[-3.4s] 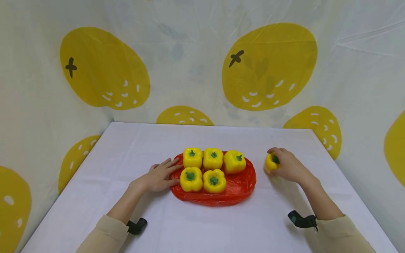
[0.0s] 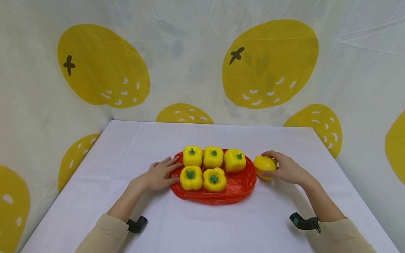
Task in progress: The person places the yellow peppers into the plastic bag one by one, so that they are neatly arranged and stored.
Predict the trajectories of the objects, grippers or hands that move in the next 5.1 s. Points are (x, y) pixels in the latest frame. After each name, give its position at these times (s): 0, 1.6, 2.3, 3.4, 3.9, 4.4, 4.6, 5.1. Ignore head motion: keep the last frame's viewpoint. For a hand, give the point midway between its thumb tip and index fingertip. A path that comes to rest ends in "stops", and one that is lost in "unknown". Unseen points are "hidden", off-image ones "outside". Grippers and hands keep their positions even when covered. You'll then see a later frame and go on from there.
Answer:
yellow bell pepper: (265, 167) hidden (266, 169) (268, 172) (264, 167) (256, 171) (252, 172) (246, 178)

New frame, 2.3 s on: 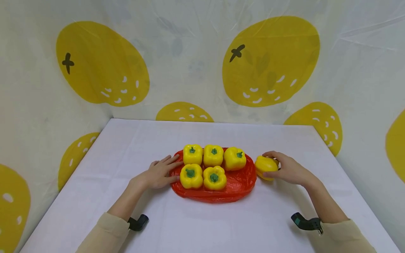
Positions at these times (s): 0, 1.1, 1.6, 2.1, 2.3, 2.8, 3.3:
yellow bell pepper: (266, 167) (268, 171) (264, 166) (256, 169) (253, 171) (246, 177) hidden
right hand: (267, 166) (268, 170) (266, 166) (259, 169) (256, 170) (247, 178) unknown

